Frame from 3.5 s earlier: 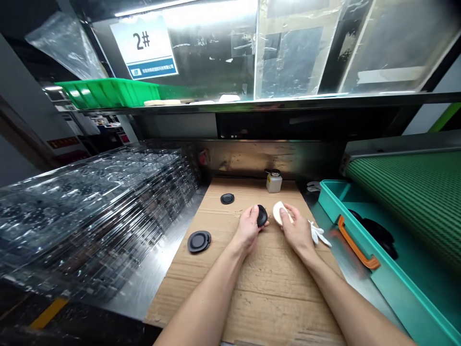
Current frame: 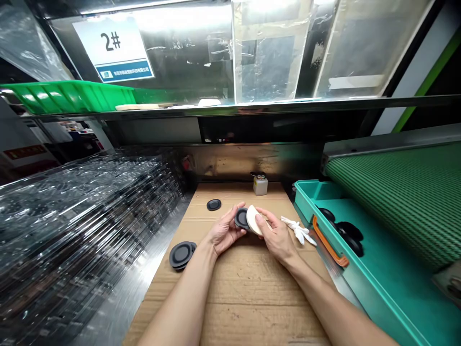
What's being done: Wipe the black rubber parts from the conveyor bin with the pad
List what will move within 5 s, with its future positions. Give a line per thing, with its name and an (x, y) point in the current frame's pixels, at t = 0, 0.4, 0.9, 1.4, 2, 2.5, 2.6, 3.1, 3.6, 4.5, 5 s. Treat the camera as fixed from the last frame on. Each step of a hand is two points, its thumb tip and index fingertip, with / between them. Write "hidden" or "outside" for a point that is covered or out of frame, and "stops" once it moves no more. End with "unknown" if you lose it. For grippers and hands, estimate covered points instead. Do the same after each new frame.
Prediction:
white half-round pad: (253, 219) (262, 213) (253, 212) (252, 212) (246, 225) (252, 229) (251, 230) (248, 231) (249, 222) (252, 216) (266, 212)
black round rubber part: (243, 219) (257, 225) (249, 226) (248, 225) (244, 224) stops
left hand: (239, 209)/(246, 207) (252, 213)/(258, 217) (244, 211)/(257, 210) (243, 210)/(253, 208) (244, 211)/(255, 209) (236, 207)/(247, 207) (240, 208)/(250, 208) (243, 211)/(253, 211) (239, 211)/(250, 209) (240, 211)/(253, 211) (235, 210)/(245, 206)
right hand: (259, 219)/(254, 211) (268, 213)/(267, 205) (254, 219)/(257, 210) (251, 221)/(253, 212) (252, 221)/(253, 212) (257, 221)/(253, 216) (253, 224)/(249, 220) (256, 224)/(250, 219) (253, 222)/(251, 213) (252, 221)/(252, 210) (271, 211)/(270, 202)

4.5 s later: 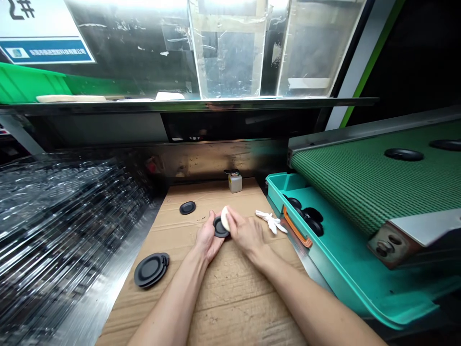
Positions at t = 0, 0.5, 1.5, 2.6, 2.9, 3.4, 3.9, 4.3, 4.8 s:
white half-round pad: (225, 217) (240, 211) (239, 218) (231, 234) (234, 264) stops
black round rubber part: (220, 227) (219, 226) (213, 225) (207, 222) (211, 220) (224, 234) (231, 240) stops
left hand: (215, 213)/(228, 211) (209, 213)/(220, 208) (207, 216)/(215, 208) (195, 212)/(211, 212) (204, 213)/(216, 209) (222, 217)/(234, 230) (231, 218)/(239, 237) stops
right hand: (227, 222)/(227, 211) (244, 209)/(244, 201) (243, 214)/(242, 209) (233, 225)/(232, 228) (255, 214)/(256, 215) (232, 224)/(233, 231) (239, 231)/(239, 238) (242, 234)/(242, 239) (239, 230)/(240, 240)

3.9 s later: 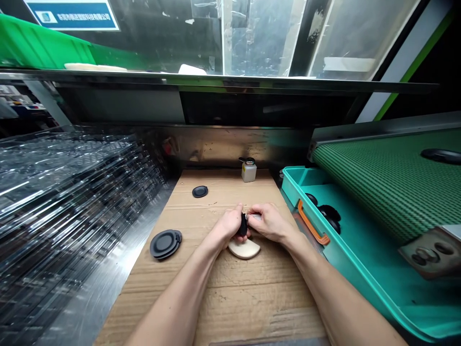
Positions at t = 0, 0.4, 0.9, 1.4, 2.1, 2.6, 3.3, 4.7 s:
black round rubber part: (243, 225) (245, 227) (244, 226) (244, 225) (230, 211) (235, 217) (234, 217) (240, 220)
left hand: (244, 203)/(251, 223) (248, 205)/(254, 226) (246, 205)/(254, 224) (244, 205)/(252, 221) (226, 204)/(239, 208) (230, 202)/(244, 213) (227, 201)/(241, 212) (238, 202)/(247, 216)
right hand: (252, 217)/(251, 223) (254, 220)/(253, 225) (252, 216)/(252, 225) (252, 217)/(254, 224) (263, 214)/(263, 217) (255, 202)/(255, 207) (250, 160)/(250, 162) (246, 212)/(247, 218)

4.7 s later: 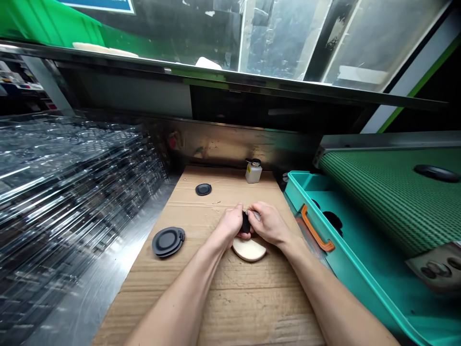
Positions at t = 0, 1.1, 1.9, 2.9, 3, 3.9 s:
white half-round pad: (249, 250) (249, 250) (237, 212) (248, 208) (239, 216) hidden
black round rubber part: (246, 222) (232, 210) (238, 206) (227, 207) (224, 202) (238, 206)
left hand: (245, 204)/(253, 218) (227, 204)/(240, 207) (237, 199)/(248, 198) (229, 196)/(235, 195) (231, 195)/(231, 190) (257, 212)/(240, 188)
right hand: (252, 214)/(252, 220) (255, 224)/(259, 225) (244, 218)/(241, 208) (250, 221)/(246, 215) (246, 226)/(243, 221) (245, 233)/(242, 226)

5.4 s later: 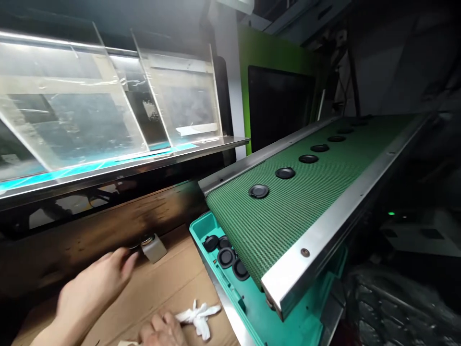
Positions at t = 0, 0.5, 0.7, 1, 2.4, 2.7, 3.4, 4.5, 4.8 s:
white half-round pad: hidden hidden hidden (129, 317) (115, 344) (128, 317) (145, 312) (128, 336) (139, 314)
black round rubber part: (259, 190) (259, 185) (202, 236) hidden outside (128, 340) outside (127, 338) (133, 334)

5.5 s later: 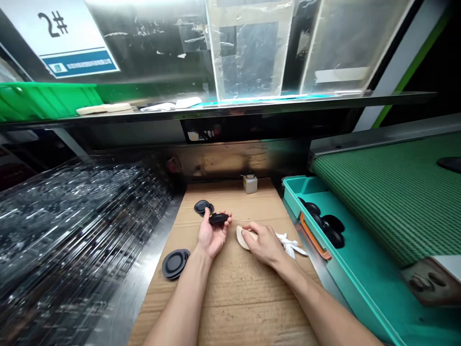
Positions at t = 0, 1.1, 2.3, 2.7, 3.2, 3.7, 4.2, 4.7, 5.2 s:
white half-round pad: (243, 237) hidden (251, 244) (246, 242) stops
black round rubber part: (218, 219) (241, 237) (238, 231) (205, 251) (182, 275) (188, 234) (195, 205) (206, 206) (207, 206)
left hand: (212, 210)/(223, 211) (234, 216)/(251, 231) (238, 217)/(242, 215) (222, 255)/(193, 227) (208, 279)/(168, 242) (188, 228)/(193, 230) (200, 205)/(199, 202) (204, 217)/(211, 198) (210, 216)/(211, 199)
right hand: (247, 231)/(245, 229) (247, 229)/(241, 226) (258, 224)/(257, 228) (248, 244)/(247, 234) (243, 256)/(242, 241) stops

